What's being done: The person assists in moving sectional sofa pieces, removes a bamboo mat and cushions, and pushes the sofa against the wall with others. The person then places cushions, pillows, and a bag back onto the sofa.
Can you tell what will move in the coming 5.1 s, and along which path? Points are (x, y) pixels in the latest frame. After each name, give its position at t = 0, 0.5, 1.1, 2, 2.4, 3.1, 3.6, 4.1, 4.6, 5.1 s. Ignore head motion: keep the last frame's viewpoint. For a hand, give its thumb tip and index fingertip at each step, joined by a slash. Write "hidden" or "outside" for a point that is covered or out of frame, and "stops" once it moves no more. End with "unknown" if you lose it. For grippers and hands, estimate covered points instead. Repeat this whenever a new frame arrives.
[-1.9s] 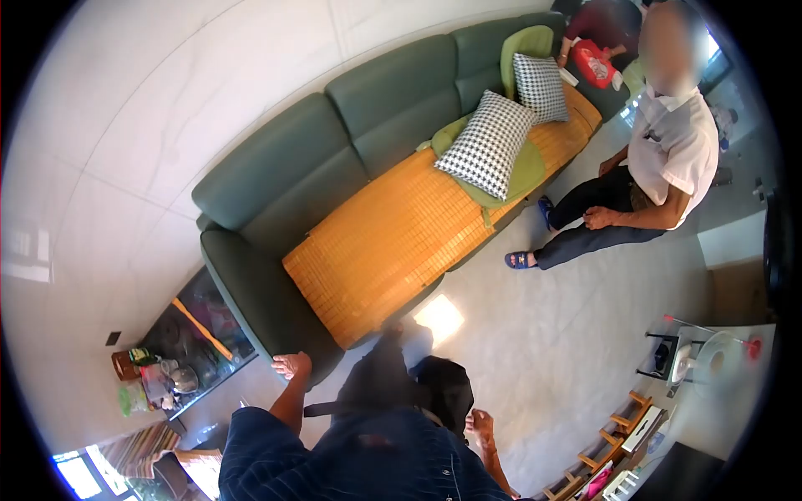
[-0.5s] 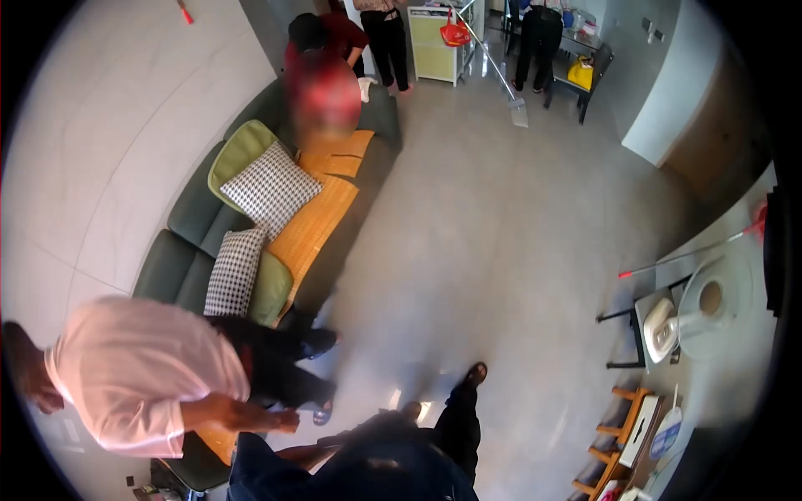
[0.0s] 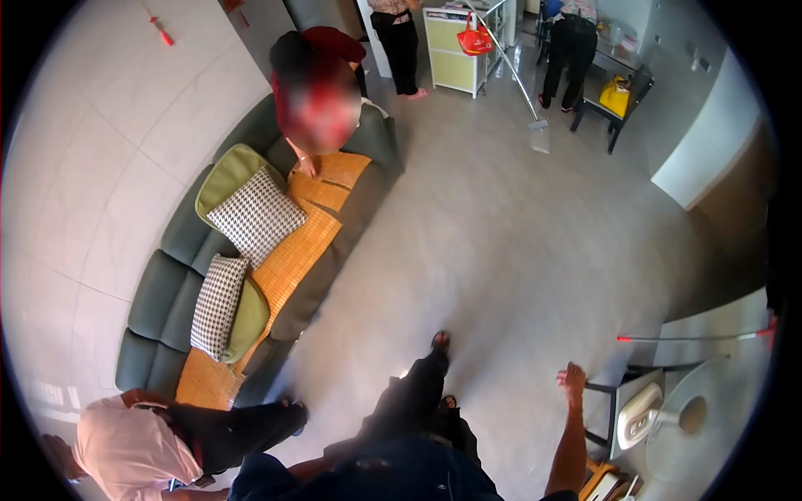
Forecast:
left hand: (360, 419)/(359, 424) (405, 319)/(407, 321) (471, 218)/(469, 225) (441, 148)/(442, 158) (471, 134)/(475, 143) (460, 146)/(463, 153) (385, 173)/(379, 193) (396, 119)/(398, 123) (385, 111)/(389, 115) (400, 108)/(403, 112)
right hand: (572, 362)/(567, 369) (544, 301)/(544, 313) (520, 126)/(522, 130) (395, 47)/(396, 51) (362, 49)/(356, 55) (436, 89)/(438, 90) (341, 97)/(349, 91) (388, 100)/(392, 103) (383, 91)/(390, 97) (372, 92)/(380, 99)

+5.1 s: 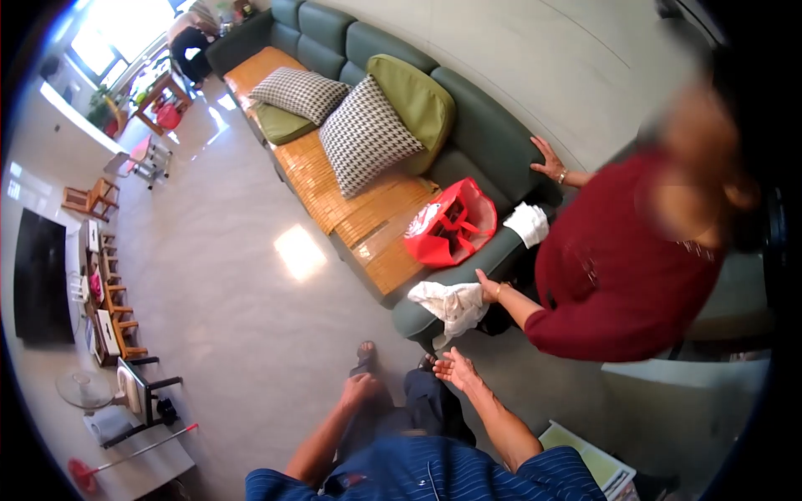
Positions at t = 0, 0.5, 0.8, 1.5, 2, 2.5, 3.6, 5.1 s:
left hand: (371, 375)/(374, 376) (306, 350)/(311, 352) (269, 356)/(275, 359) (291, 358)/(296, 362) (301, 341)/(305, 347) (348, 322)/(349, 325) (299, 343)/(296, 345) (189, 301)/(194, 302)
right hand: (453, 347)/(443, 354) (429, 331)/(421, 342) (410, 329)/(406, 336) (404, 325)/(403, 329) (413, 323)/(405, 327) (480, 298)/(492, 293) (516, 300)/(516, 304) (263, 294)/(273, 298)

